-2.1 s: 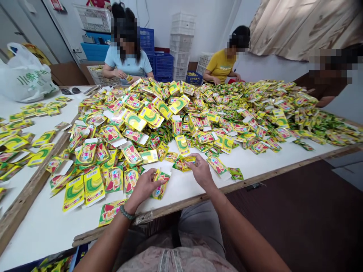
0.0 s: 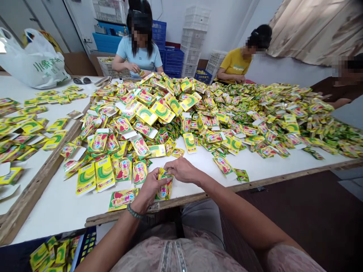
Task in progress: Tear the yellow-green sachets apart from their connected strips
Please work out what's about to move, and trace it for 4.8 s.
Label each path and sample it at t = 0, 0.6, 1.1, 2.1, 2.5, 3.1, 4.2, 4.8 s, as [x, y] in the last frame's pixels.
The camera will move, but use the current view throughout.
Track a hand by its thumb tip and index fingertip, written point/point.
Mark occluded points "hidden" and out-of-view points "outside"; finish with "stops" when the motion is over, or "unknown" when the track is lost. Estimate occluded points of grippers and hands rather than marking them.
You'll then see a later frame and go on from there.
yellow watermelon-print carton: [140, 172] [140, 172] [140, 172] [140, 172] [140, 172] [140, 172] [164, 173] [166, 182]
yellow-green sachets: hidden hidden hidden [173, 171] [170, 176] [170, 177] [185, 175] [183, 169]
left hand: [173, 178]/[170, 171] [165, 182]/[164, 174] [91, 164]/[91, 160] [166, 170]/[163, 163] [166, 173]/[165, 165] [165, 176]/[161, 165] [164, 176]/[157, 160] [169, 177]/[166, 174]
right hand: [169, 171]/[168, 173] [154, 173]/[154, 173] [176, 163]/[171, 159] [179, 169]/[179, 166] [170, 173]/[171, 171] [167, 177]/[167, 174] [183, 175]/[184, 173] [179, 170]/[179, 168]

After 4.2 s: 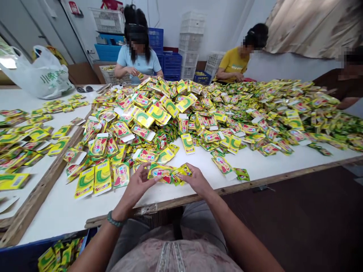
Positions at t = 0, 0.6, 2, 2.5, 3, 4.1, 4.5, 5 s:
yellow watermelon-print carton: [159, 173] [162, 182] [156, 188] hidden hidden hidden hidden hidden
yellow watermelon-print carton: [166, 156] [166, 156] [166, 156] [166, 156] [166, 156] [167, 167] [169, 172] [164, 170]
yellow-green sachets: hidden hidden hidden hidden [186, 145] [185, 150] [181, 161] [174, 158]
left hand: [160, 176]/[154, 162] [165, 177]/[162, 175] [161, 174]/[162, 171] unknown
right hand: [179, 175]/[180, 173] [175, 170]/[176, 168] [162, 176]/[161, 180] [157, 163]/[156, 160] [184, 152]/[185, 147] [186, 151]/[184, 151] [184, 157]/[182, 160] [173, 141]/[173, 144]

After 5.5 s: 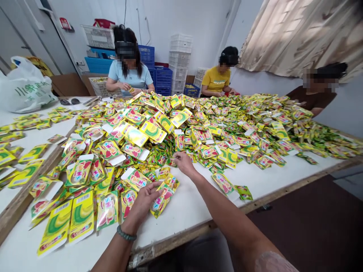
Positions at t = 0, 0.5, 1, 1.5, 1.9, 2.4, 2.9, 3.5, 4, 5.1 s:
yellow watermelon-print carton: [162, 199] [165, 202] [161, 204] [162, 207] [162, 207] [163, 206] [163, 202] [148, 206] hidden hidden
small green sachet: [172, 161] [176, 183] [173, 183] [178, 186] [178, 188] [175, 192] hidden hidden hidden hidden
left hand: [164, 189]/[165, 182] [167, 193]/[167, 183] [168, 195]/[167, 184] [168, 198]/[169, 188] [170, 201]/[170, 190] [170, 197]/[169, 187] [172, 199]/[173, 194] [151, 200]/[152, 196] unknown
right hand: [171, 159]/[174, 161] [176, 177]/[179, 181] [175, 184]/[177, 182] [175, 192]/[180, 188] [176, 195]/[179, 192] [173, 189]/[174, 196] [171, 189]/[171, 187] [167, 187]/[165, 185] [166, 175]/[169, 173] [169, 179]/[170, 171]

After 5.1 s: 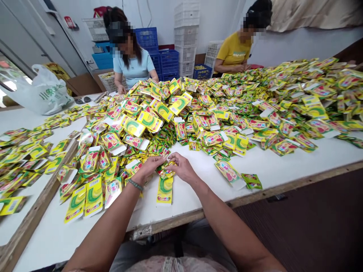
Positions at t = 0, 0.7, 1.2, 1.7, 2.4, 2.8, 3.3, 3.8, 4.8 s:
yellow watermelon-print carton: [165, 189] [165, 189] [175, 188] [165, 176] [160, 175] [156, 177] [130, 173] hidden hidden
yellow-green sachets: [167, 166] [177, 159] [182, 153] [178, 160] hidden hidden hidden hidden hidden
left hand: [168, 160]/[166, 166] [162, 172]/[160, 162] [166, 184]/[173, 180] [166, 174]/[168, 169] [164, 173]/[164, 167] [161, 172]/[162, 168] [133, 170]/[135, 166] [67, 173]/[67, 173] [163, 176]/[162, 173]
right hand: [165, 167]/[167, 159] [173, 158]/[174, 157] [180, 152]/[182, 150] [175, 159]/[176, 157] [168, 162]/[169, 164] [164, 166]/[160, 166] [161, 158]/[160, 151] [168, 147]/[165, 142] [182, 178]/[186, 165]

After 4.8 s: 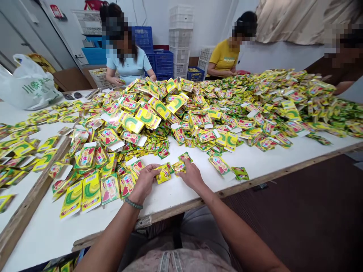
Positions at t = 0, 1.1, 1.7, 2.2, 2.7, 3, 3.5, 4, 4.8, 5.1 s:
yellow watermelon-print carton: [137, 168] [137, 168] [137, 168] [137, 168] [147, 170] [156, 165] [159, 173] [157, 172] stops
yellow sachet pair: [164, 173] [160, 196] stops
yellow-green sachets: [180, 165] [184, 167] [174, 166] [166, 174] [174, 171] [175, 170] [172, 163] [172, 161] [166, 164] hidden
left hand: [163, 170]/[162, 167] [169, 167]/[168, 167] [165, 173]/[162, 169] [164, 174]/[158, 171] [151, 171]/[140, 167] [161, 170]/[153, 162] [160, 168]/[159, 168] [157, 167]/[159, 165] [161, 172]/[163, 163] [160, 169]/[161, 162]
right hand: [179, 172]/[183, 161] [183, 169]/[184, 165] [175, 168]/[176, 169] [166, 172]/[166, 170] [171, 170]/[174, 169] [174, 170]/[178, 171] [168, 160]/[174, 165] [170, 158]/[172, 161] [166, 165]/[165, 165] [167, 162]/[165, 165]

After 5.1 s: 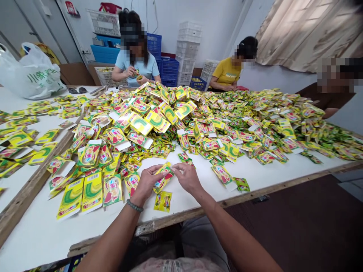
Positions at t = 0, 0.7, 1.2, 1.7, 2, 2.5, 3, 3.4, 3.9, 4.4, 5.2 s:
yellow watermelon-print carton: [163, 177] [147, 180] hidden hidden hidden hidden hidden hidden hidden hidden hidden
green watermelon sachets: [185, 158] [185, 158] [177, 160] [186, 156] [186, 155] [191, 154] [192, 152] [190, 158] [193, 158] [185, 156] [180, 158]
small yellow sachet: hidden hidden hidden hidden hidden hidden hidden [170, 148] [170, 146] [174, 162] [171, 165]
left hand: [169, 173]/[168, 166] [151, 170]/[149, 165] unknown
right hand: [175, 167]/[173, 169] [161, 172]/[160, 165] [179, 159]/[178, 157] [182, 157]/[185, 157] [182, 156]/[182, 155] [184, 155]/[183, 153] [186, 153]/[186, 152] [187, 154]/[187, 157] [187, 152]/[185, 156] [179, 157]/[179, 154] [175, 160]/[180, 161]

